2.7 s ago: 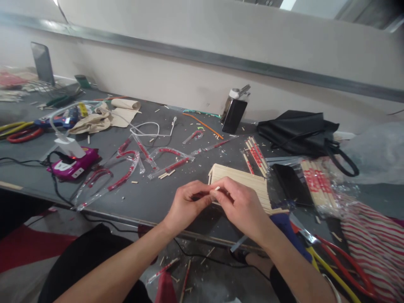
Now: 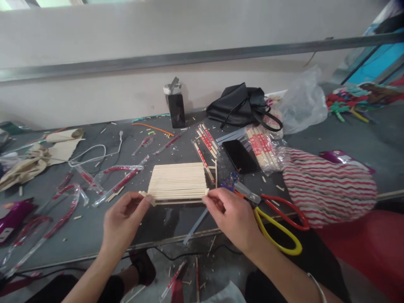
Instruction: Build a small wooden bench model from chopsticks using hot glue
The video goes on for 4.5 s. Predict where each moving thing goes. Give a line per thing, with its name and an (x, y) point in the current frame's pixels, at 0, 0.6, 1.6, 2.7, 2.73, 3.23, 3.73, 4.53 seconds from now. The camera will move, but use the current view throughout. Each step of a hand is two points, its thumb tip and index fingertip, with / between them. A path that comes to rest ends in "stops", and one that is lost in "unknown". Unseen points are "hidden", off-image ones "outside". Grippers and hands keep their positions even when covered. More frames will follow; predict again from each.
wooden chopstick bench model: (179, 183) (175, 184) (168, 198) (163, 213) (163, 212) (167, 191) (160, 190) (162, 193)
right hand: (206, 197)/(208, 200) (206, 193)/(204, 195) (199, 184)/(200, 186) (193, 195)/(197, 198) (194, 195)/(197, 198) (194, 194)/(199, 185) (189, 195)/(191, 192) (199, 202)/(197, 195)

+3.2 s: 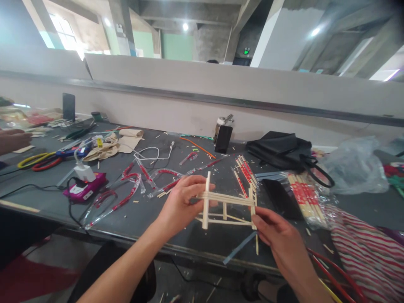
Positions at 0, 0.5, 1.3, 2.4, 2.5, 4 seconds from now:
wooden chopstick bench model: (227, 205) (216, 202) (212, 205) (216, 208) (216, 208) (220, 203)
left hand: (214, 201)/(216, 192) (192, 202)/(194, 185) (184, 205)/(184, 191) (147, 204)/(140, 228) (148, 208)/(141, 232) (201, 196)/(201, 191)
right hand: (251, 216)/(250, 210) (243, 215)/(242, 214) (248, 226)/(245, 219) (323, 239)/(324, 258) (325, 243)/(328, 266) (258, 206)/(255, 211)

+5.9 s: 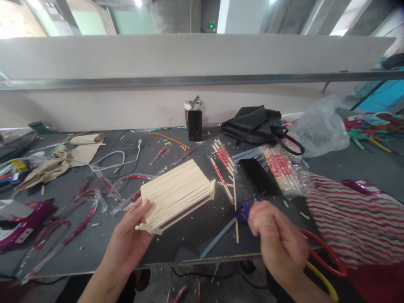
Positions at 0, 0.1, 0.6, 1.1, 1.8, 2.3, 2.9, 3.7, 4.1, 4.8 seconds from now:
wooden chopstick bench model: (177, 195) (175, 193) (173, 195) (169, 203) (181, 204) (188, 197) (191, 213) (188, 215) stops
left hand: (151, 202)/(151, 197) (152, 202)/(152, 197) (158, 208)/(162, 197) (139, 229)/(144, 246) (171, 234)/(174, 220) (156, 184)/(150, 170) (166, 206)/(164, 193) (174, 184)/(176, 183) (173, 185)/(176, 187) (171, 185)/(175, 190)
right hand: (259, 214)/(256, 232) (242, 220)/(237, 226) (215, 229)/(205, 224) (211, 223)/(207, 221) (211, 213)/(209, 201) (218, 203)/(217, 204) (228, 196)/(222, 191) (218, 195)/(216, 193) stops

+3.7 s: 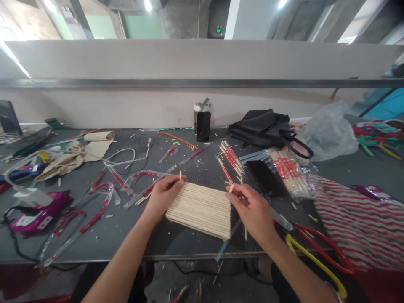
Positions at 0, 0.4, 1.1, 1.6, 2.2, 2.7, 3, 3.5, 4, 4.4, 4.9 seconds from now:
wooden chopstick bench model: (200, 210) (200, 210) (199, 210) (200, 210) (202, 210) (197, 214) (183, 203) (184, 202) (183, 197) (168, 192) (146, 183)
scissors with red and yellow handles: (301, 242) (301, 242) (301, 242) (301, 242) (301, 242) (301, 242) (301, 242) (307, 240) (342, 242) (394, 245) (239, 221)
blue hot glue gun: (266, 223) (266, 223) (266, 223) (266, 223) (266, 223) (266, 223) (266, 223) (266, 223) (261, 224) (258, 224) hidden
left hand: (187, 180)/(187, 180) (185, 181)/(186, 184) (183, 181)/(185, 186) (186, 183)/(185, 180) (186, 185)/(181, 182) (187, 211)/(173, 187) (168, 208)/(165, 185) (167, 209)/(168, 188) (169, 205)/(167, 188) (156, 201)/(155, 186) (130, 192)/(127, 175)
right hand: (228, 192)/(227, 191) (228, 193)/(226, 192) (226, 194)/(225, 193) (230, 193)/(228, 189) (234, 202)/(229, 194) (234, 202)/(225, 192) (291, 222)/(286, 200) (320, 251)/(294, 218) unknown

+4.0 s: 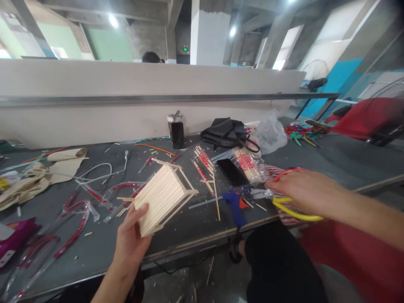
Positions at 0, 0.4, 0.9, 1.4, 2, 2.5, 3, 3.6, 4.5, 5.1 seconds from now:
wooden chopstick bench model: (162, 198) (148, 196) (127, 191) (145, 192) (146, 194) (162, 200) (190, 227) (176, 244) (144, 229) (154, 227)
scissors with red and yellow handles: (276, 208) (294, 200) (206, 208) (207, 210) (206, 210) (221, 202) (254, 222) (220, 207) (193, 205) (188, 206)
left hand: (150, 207)/(147, 193) (138, 205)/(135, 194) (112, 202)/(106, 188) (129, 196)/(119, 185) (131, 197)/(116, 186) (145, 203)/(131, 188) (166, 268)/(137, 210) (160, 242)/(166, 212) (155, 200)/(157, 195) (163, 200)/(167, 197)

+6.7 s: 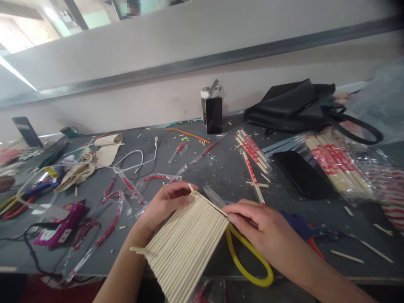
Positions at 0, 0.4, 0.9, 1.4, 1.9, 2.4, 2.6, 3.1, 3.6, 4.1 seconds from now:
single bare wooden chopstick: (216, 207) (218, 209) (220, 211) (220, 212) (220, 211) (221, 212) (220, 212) (221, 212) (224, 213) (238, 200)
right hand: (230, 213)/(220, 218) (232, 220)/(221, 219) (234, 220)/(224, 222) (236, 221)/(226, 225) (236, 221)/(228, 227) (237, 221)/(229, 227) (238, 220)/(227, 226) (238, 221)/(226, 225) (238, 222)/(228, 226) (252, 209)/(244, 208)

